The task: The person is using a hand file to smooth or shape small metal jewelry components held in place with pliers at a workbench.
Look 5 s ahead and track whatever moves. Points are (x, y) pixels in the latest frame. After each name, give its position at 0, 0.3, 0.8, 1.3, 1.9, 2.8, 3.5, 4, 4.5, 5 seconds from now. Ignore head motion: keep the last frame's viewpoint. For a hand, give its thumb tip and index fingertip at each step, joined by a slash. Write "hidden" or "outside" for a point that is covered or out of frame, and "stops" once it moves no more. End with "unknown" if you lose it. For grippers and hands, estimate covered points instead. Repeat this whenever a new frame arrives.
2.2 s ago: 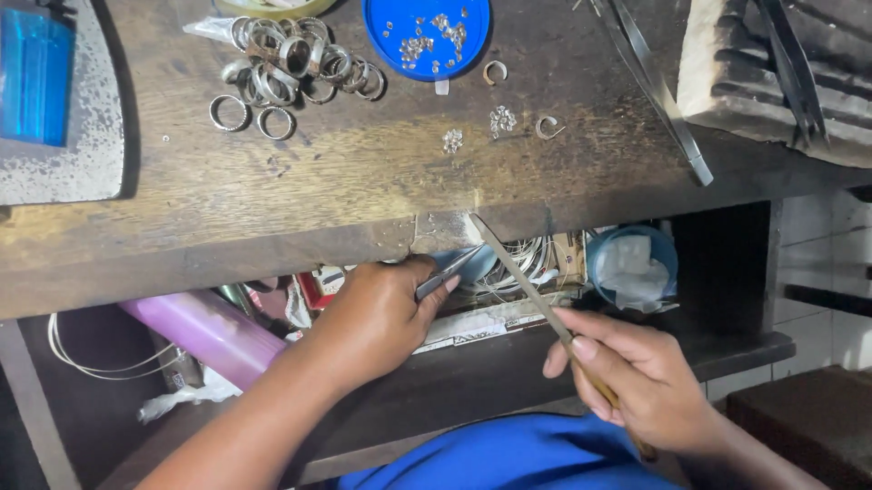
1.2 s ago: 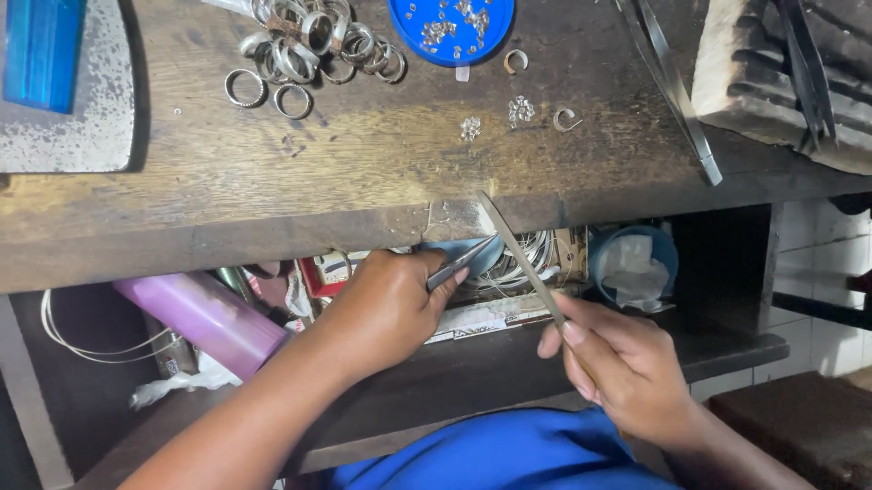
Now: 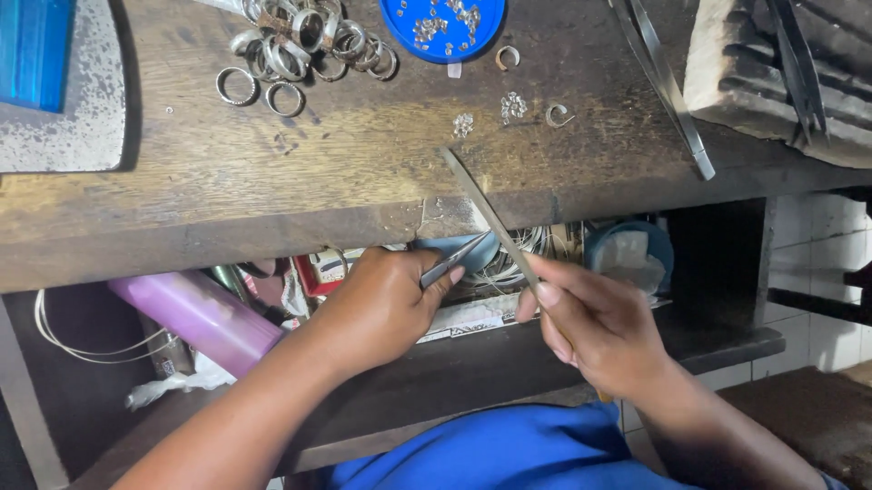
hand file with wooden handle: (519, 259) (539, 294) (502, 205) (497, 226) (495, 217) (565, 280) (547, 290) (541, 283) (551, 295) (540, 289)
needle-nose pliers: (437, 271) (436, 273) (450, 292) (447, 305) (446, 303) (437, 269) stops
tiny metal jewelry piece: (489, 231) (490, 232) (530, 269) (516, 290) (513, 287) (489, 235) stops
left hand: (457, 273)/(425, 302) (458, 274)/(443, 295) (466, 303)/(448, 311) (468, 319)/(438, 323) (465, 316)/(432, 315) (453, 273)/(425, 286) (451, 275)/(427, 289) (448, 276)/(429, 290) (449, 275)/(428, 288) (452, 276)/(430, 295)
right hand: (550, 298)/(528, 256) (569, 328)/(548, 284) (532, 278)/(531, 220) (514, 291)/(530, 234) (512, 289)/(529, 230) (597, 315)/(579, 271) (579, 321)/(559, 280) (572, 310)/(545, 277) (583, 327)/(559, 288) (566, 315)/(533, 314)

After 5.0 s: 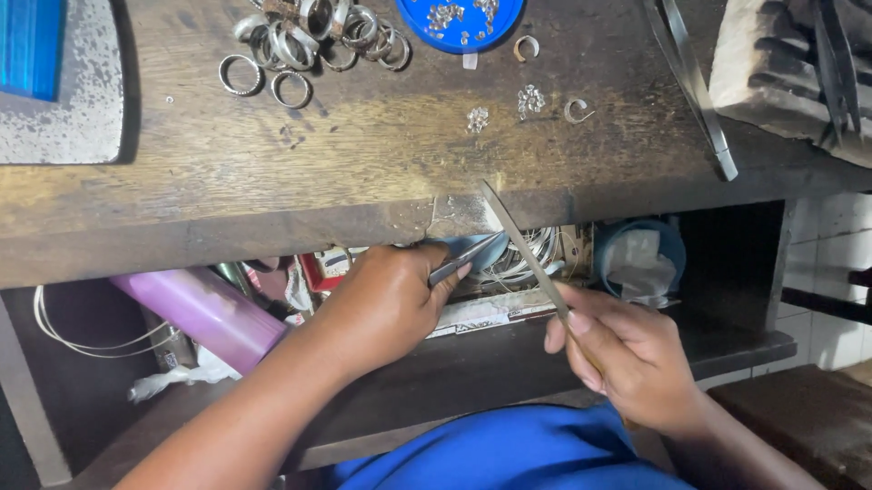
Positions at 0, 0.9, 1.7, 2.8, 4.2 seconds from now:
hand file with wooden handle: (550, 290) (564, 280) (530, 221) (521, 166) (524, 156)
needle-nose pliers: (447, 269) (445, 267) (443, 270) (454, 288) (467, 290)
tiny metal jewelry piece: (503, 231) (502, 231) (501, 235) (522, 254) (527, 248)
left hand: (459, 274)/(437, 293) (456, 275)/(432, 286) (449, 281)/(433, 290) (444, 304)/(446, 276) (500, 292)/(476, 308)
right hand: (577, 318)/(542, 315) (597, 317)/(573, 277) (580, 260)/(547, 220) (553, 266)/(557, 182) (545, 252)/(568, 176)

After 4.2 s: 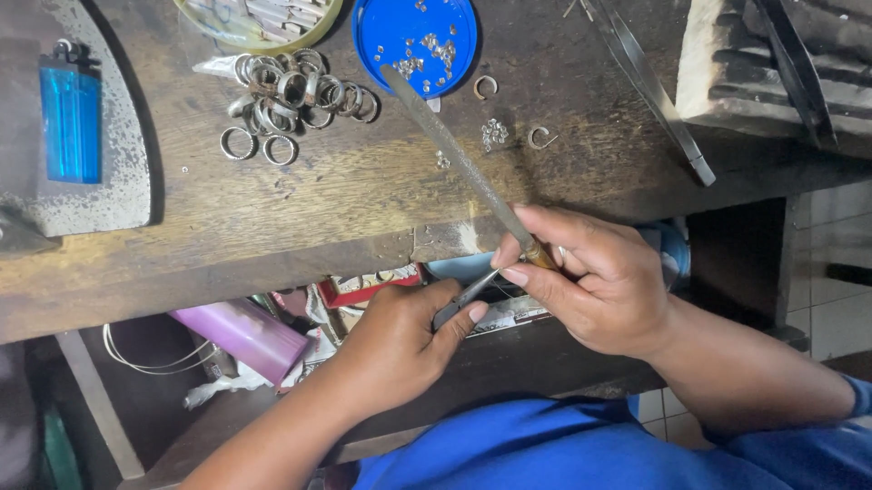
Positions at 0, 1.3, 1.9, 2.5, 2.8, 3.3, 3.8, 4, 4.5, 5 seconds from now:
hand file with wooden handle: (485, 191) (527, 314) (495, 246) (489, 254) (490, 253) (538, 274) (525, 282) (550, 299) (543, 295) (457, 255)
needle-nose pliers: (451, 308) (457, 299) (454, 326) (450, 332) (452, 330) (436, 292) (439, 290) (439, 292) (437, 293) (441, 315)
tiny metal jewelry piece: (499, 269) (485, 248) (515, 307) (510, 317) (512, 315) (480, 252) (487, 253) (488, 254) (488, 254) (510, 292)
left hand: (479, 309)/(462, 324) (474, 298)/(465, 315) (472, 338)/(452, 337) (472, 344)/(445, 338) (474, 343)/(445, 338) (456, 293)/(431, 315) (449, 283)/(435, 306) (455, 290)/(435, 304) (455, 291)/(436, 308) (451, 326)/(432, 327)
right hand: (514, 273)/(522, 208) (549, 344)/(527, 299) (522, 316)/(525, 256) (513, 320)/(524, 269) (514, 319)/(527, 269) (564, 328)/(553, 270) (555, 300)/(522, 274) (588, 327)/(556, 290) (577, 323)/(549, 287) (513, 304)/(484, 245)

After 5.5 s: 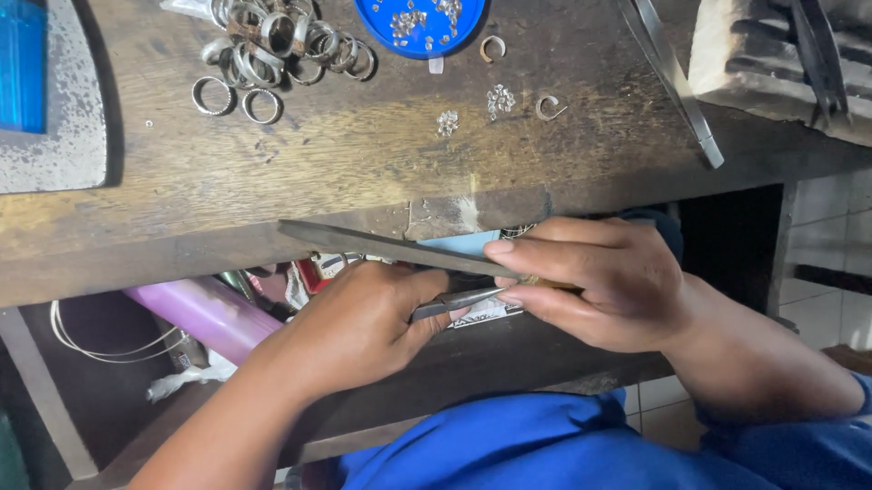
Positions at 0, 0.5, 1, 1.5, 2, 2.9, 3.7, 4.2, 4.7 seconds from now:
hand file with wooden handle: (443, 259) (441, 267) (457, 253) (457, 248) (454, 244) (481, 185) (523, 273) (518, 259) (535, 260)
needle-nose pliers: (436, 306) (440, 312) (436, 310) (436, 307) (435, 305) (427, 274) (435, 271) stops
tiny metal jewelry piece: (505, 290) (509, 296) (510, 289) (506, 287) (507, 284) (486, 239) (485, 229) stops
left hand: (443, 316)/(434, 310) (446, 322)/(432, 319) (454, 321)/(432, 317) (453, 318)/(430, 312) (458, 316)/(435, 306) (447, 281)/(417, 285) (450, 275)/(431, 289) (451, 274)/(425, 291) (454, 273)/(431, 299)
right hand: (507, 293)/(500, 250) (517, 297)/(511, 258) (512, 289)/(523, 246) (510, 287)/(520, 244) (509, 281)/(514, 239) (511, 258)/(525, 193) (550, 301)/(522, 261) (547, 288)/(522, 249) (561, 303)/(540, 253)

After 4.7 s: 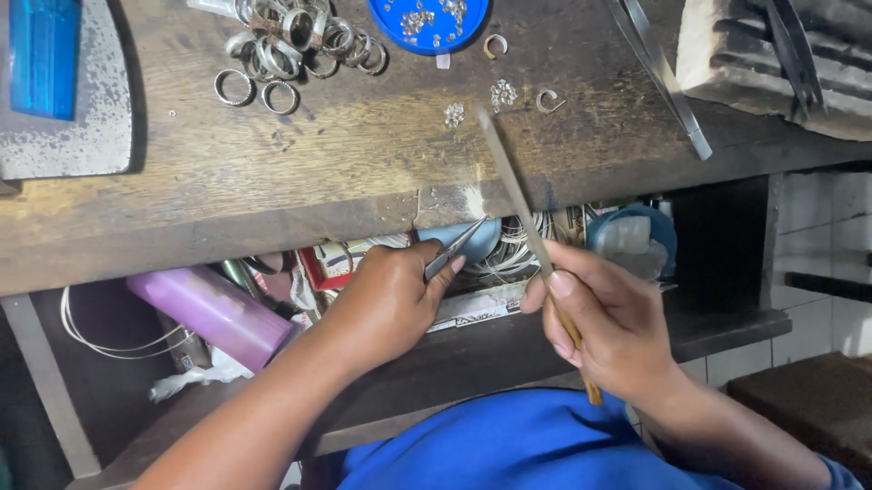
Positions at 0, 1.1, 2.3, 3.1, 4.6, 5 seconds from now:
hand file with wooden handle: (535, 245) (538, 159) (495, 206) (500, 202) (459, 224) (452, 257)
needle-nose pliers: (439, 261) (439, 277) (444, 296) (444, 294) (423, 238) (407, 232)
tiny metal jewelry piece: (486, 216) (495, 244) (510, 273) (512, 268) hidden hidden
left hand: (457, 263)/(435, 289) (461, 282)/(430, 306) (470, 308)/(441, 310) (473, 306)/(447, 306) (487, 256)/(486, 270) (470, 254)/(478, 260)
right hand: (562, 284)/(541, 238) (566, 243)/(562, 183) (512, 272)/(523, 216) (514, 268)/(526, 209) (507, 244)/(498, 203) (511, 265)/(505, 217)

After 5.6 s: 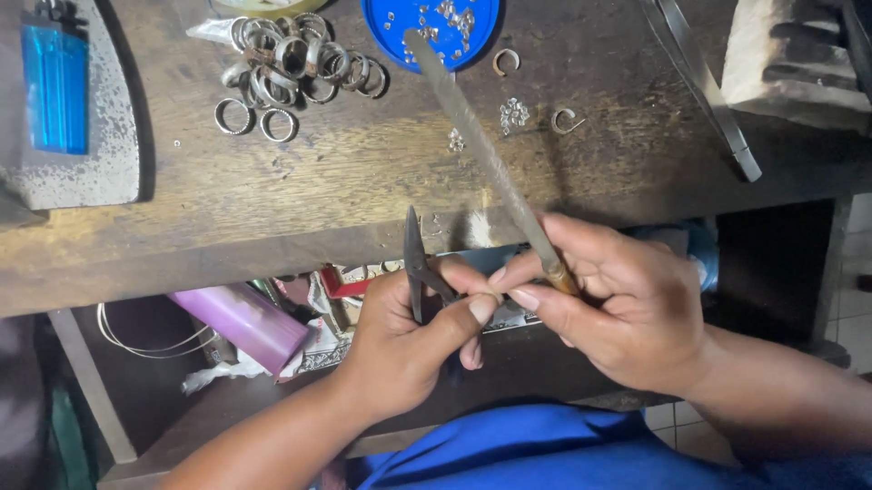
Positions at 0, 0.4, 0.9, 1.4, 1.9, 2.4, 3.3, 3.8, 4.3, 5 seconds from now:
hand file with wooden handle: (515, 204) (512, 205) (516, 211) (569, 215) (567, 216) (564, 217) (568, 191) (566, 192) (560, 189) (588, 286)
needle-nose pliers: (417, 272) (417, 280) (422, 283) (464, 311) (467, 312) (469, 315) (466, 311) (465, 310) (444, 306) (446, 284)
tiny metal jewelry piece: (497, 295) (501, 303) (503, 307) (521, 263) (521, 268) (522, 271) (518, 268) (517, 268) (501, 260) (504, 250)
left hand: (489, 298)/(498, 301) (486, 306)/(494, 307) (487, 308)/(500, 311) (484, 326)/(477, 308) (474, 324)/(461, 278) (476, 326)/(465, 287) (469, 322)/(457, 295) (459, 326)/(453, 298) (455, 311)/(446, 298) (451, 293)/(438, 305)
right hand: (527, 298)/(542, 211) (522, 297)/(523, 208) (521, 301)/(547, 219) (549, 270)/(534, 178) (549, 270)/(533, 180) (543, 272)/(531, 185) (536, 272)/(543, 180) (533, 272)/(540, 181) (547, 272)/(547, 193) (636, 318)/(609, 277)

